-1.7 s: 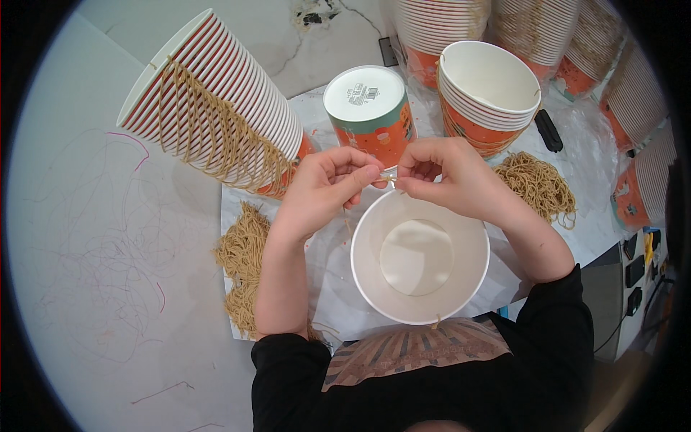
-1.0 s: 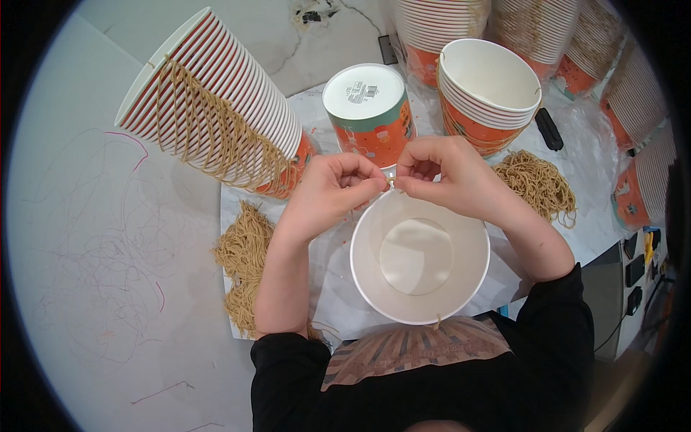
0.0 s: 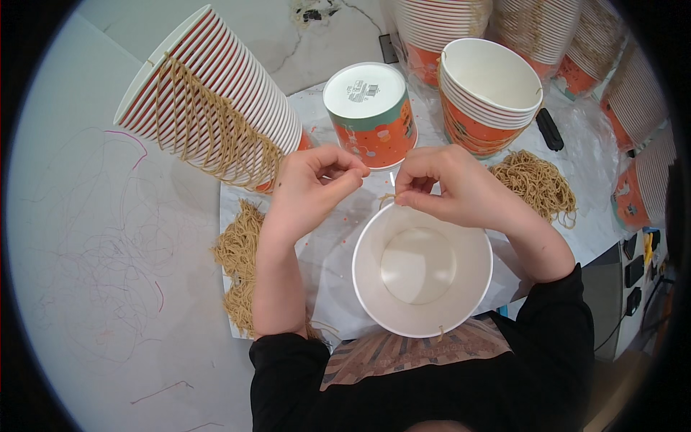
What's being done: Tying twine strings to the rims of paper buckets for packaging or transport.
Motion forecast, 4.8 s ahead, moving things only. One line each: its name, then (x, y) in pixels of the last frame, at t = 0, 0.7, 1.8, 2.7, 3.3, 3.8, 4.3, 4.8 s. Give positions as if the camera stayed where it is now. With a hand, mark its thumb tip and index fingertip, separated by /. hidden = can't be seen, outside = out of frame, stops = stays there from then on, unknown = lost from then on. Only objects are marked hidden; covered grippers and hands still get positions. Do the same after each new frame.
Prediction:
piece of tan twine: (387, 198) (390, 193) (396, 194) (394, 186) (391, 178) (370, 176) (374, 181) (386, 188)
left hand: (357, 174)/(359, 168) (379, 196)/(379, 197) (376, 189)/(373, 185) (386, 190)/(383, 185) (383, 183)/(379, 178) (346, 169)/(346, 167) (348, 166)/(344, 165) (361, 165)/(360, 164)
right hand: (408, 202)/(411, 194) (405, 198)/(413, 193) (413, 204)/(419, 198) (402, 188)/(405, 184) (398, 186)/(397, 185) (396, 190)/(396, 191) (394, 185)/(393, 188) (387, 185)/(387, 203)

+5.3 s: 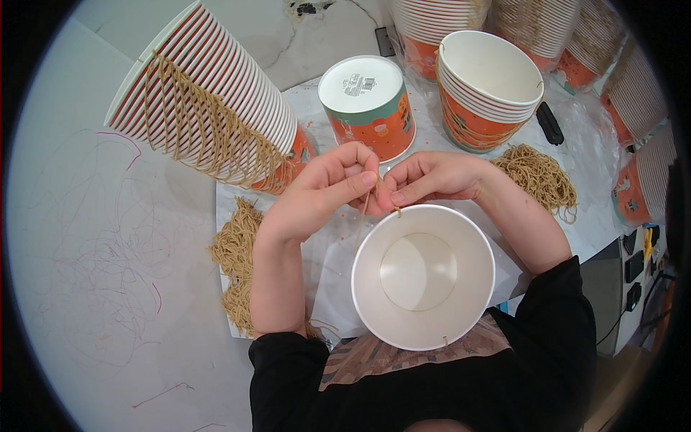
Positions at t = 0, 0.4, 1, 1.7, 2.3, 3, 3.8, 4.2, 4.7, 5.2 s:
orange paper bucket: (423, 276) (424, 276) (418, 269) (415, 193) (445, 75) (538, 10) (518, 38) (494, 59) (493, 61) (494, 67)
piece of tan twine: (370, 197) (392, 212) (392, 201) (355, 149) (343, 128) (511, 75) (490, 85) (447, 70) (437, 77) (437, 77)
left hand: (374, 173)/(372, 175) (388, 208)/(384, 209) (378, 206)/(379, 204) (359, 167)/(356, 159) (339, 152)/(325, 94) (444, 126)/(434, 93) (466, 71)/(469, 74) (426, 57)/(436, 56) (417, 59)/(431, 59) (421, 60)/(433, 63)
right hand: (390, 200)/(390, 206) (391, 207)/(393, 209) (393, 197)/(394, 200) (428, 270)/(437, 234) (522, 172)/(511, 143) (607, 94)/(606, 82) (564, 88)/(560, 73) (540, 94)/(536, 82) (521, 91)/(525, 86) (517, 100)/(525, 98)

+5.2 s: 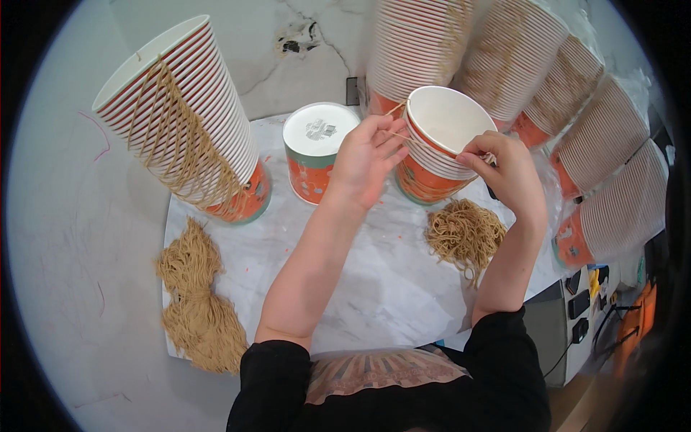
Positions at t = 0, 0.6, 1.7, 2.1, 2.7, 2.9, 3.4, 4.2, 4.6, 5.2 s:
orange paper bucket: (448, 127) (460, 129) (454, 134) (444, 133) (451, 132) (486, 135) (471, 139) (477, 142) (445, 137) (443, 135)
piece of tan twine: (394, 133) hidden (425, 129) (400, 146) (408, 143) (420, 136) (413, 148) (442, 166) (435, 150) (441, 177)
left hand: (382, 116)/(393, 119) (412, 142)/(427, 139) (401, 165)/(374, 96) (424, 176)/(350, 106) (430, 178)/(357, 107) (438, 180)/(364, 108) (438, 179)/(362, 110) (426, 163)/(408, 157) (379, 127)/(379, 132) (435, 176)/(437, 174)
right hand: (464, 159)/(472, 157) (500, 137)/(496, 122) (470, 157)/(466, 146) (466, 164)/(463, 156) (469, 168)/(468, 158) (481, 167)/(480, 159) (474, 172)/(474, 166) (486, 130)/(481, 125) (455, 134)/(467, 112) (456, 142)/(461, 117)

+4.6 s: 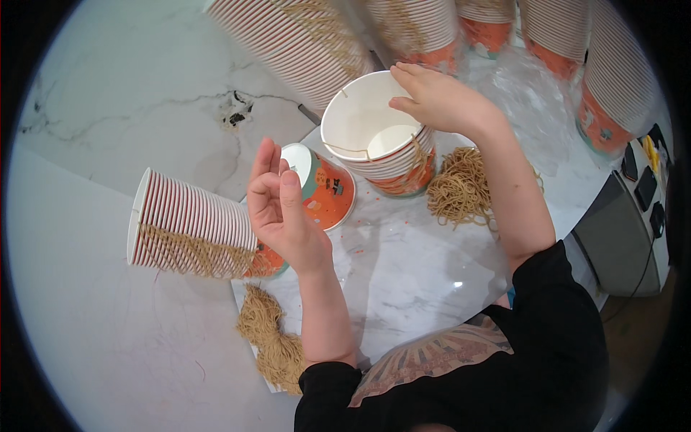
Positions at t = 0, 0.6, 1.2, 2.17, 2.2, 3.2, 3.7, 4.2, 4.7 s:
orange paper bucket: (373, 119) (371, 118) (375, 127) (358, 115) stops
orange paper bucket: (318, 187) (318, 187) (318, 187) (290, 195) (290, 200) (224, 230) (240, 206) (211, 207) (295, 171)
orange paper bucket: hidden hidden hidden (343, 192) (344, 197) (303, 195) (290, 179) (257, 162) (252, 90)
piece of tan twine: (351, 150) (384, 163) hidden hidden hidden hidden hidden hidden hidden
left hand: (285, 173)/(288, 176) (384, 163)/(382, 160) (386, 199)/(377, 197) (266, 198)/(259, 196) (258, 201)/(252, 199) (202, 260)/(202, 257) (213, 250)/(213, 236) (193, 253)/(196, 240) (280, 209)/(291, 195)
right hand: (393, 102)/(397, 69) (402, 107)/(395, 78) (416, 108)/(395, 79) (364, 82)/(379, 70) (355, 83)/(372, 73) (309, 224)/(324, 226) (328, 194)/(336, 193) (351, 114)/(355, 120) (423, 38)/(408, 26)

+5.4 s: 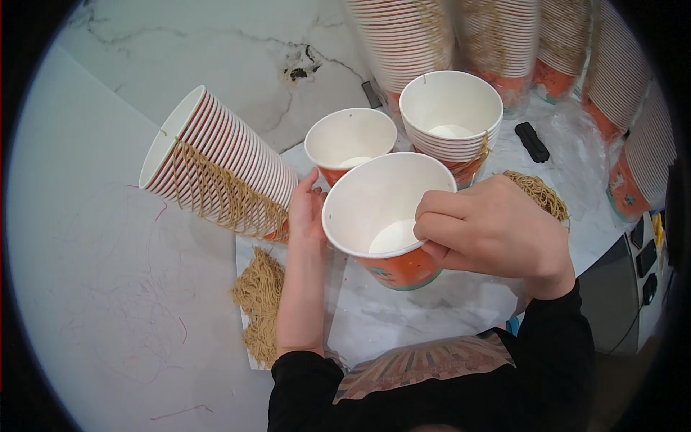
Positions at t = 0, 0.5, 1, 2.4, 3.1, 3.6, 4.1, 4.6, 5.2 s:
orange paper bucket: (390, 218) (376, 216) (390, 223) (367, 234) stops
piece of tan twine: hidden hidden hidden (497, 206) (392, 209) (406, 176) (382, 221) stops
left hand: (317, 167)/(336, 169) (302, 170)/(307, 156) (369, 235)/(385, 213) (381, 298)/(382, 250) (393, 240)/(404, 211) (335, 227)/(347, 224) (365, 229)/(371, 226) (365, 229)/(365, 222) (368, 226)/(369, 228)
right hand: (440, 246)/(445, 231) (445, 240)/(445, 225) (449, 228)/(439, 215) (494, 204)/(499, 199) (401, 209)/(406, 206) (504, 120)/(507, 117) (380, 244)/(372, 198) (390, 216)/(392, 213) (388, 220)/(386, 211)

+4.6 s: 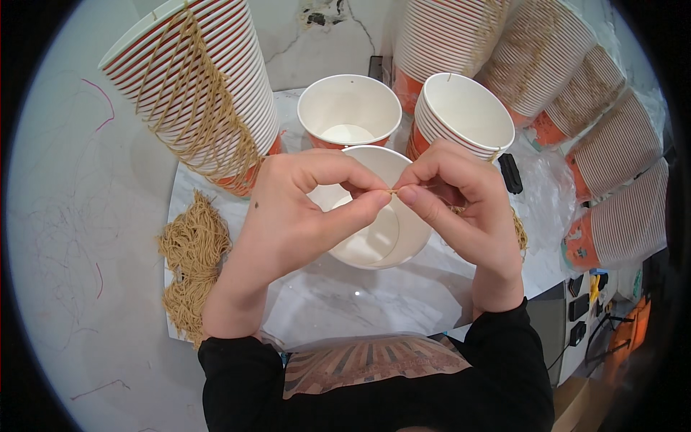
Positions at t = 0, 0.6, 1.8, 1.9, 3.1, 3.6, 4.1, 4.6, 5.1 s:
orange paper bucket: (373, 213) (373, 213) (381, 188) (383, 189) (379, 200) (378, 210) (390, 224) (374, 279) (373, 289)
piece of tan twine: (392, 192) (395, 196) (406, 171) (409, 179) (409, 187) (405, 189) (408, 187) (386, 199) (372, 216)
left hand: (376, 201)/(376, 193) (381, 199)/(378, 201) (398, 207)/(395, 173) (396, 209)/(395, 171) (398, 190)/(405, 179) (400, 195)/(404, 196) (378, 189)/(374, 185) (361, 212)/(353, 205) (358, 209)/(350, 204)
right hand: (407, 195)/(409, 192) (409, 198)/(407, 188) (422, 175)/(421, 173) (425, 183)/(425, 176) (417, 193)/(425, 182) (417, 196)/(422, 183) (429, 194)/(431, 177) (399, 198)/(392, 194) (380, 232)/(384, 217)

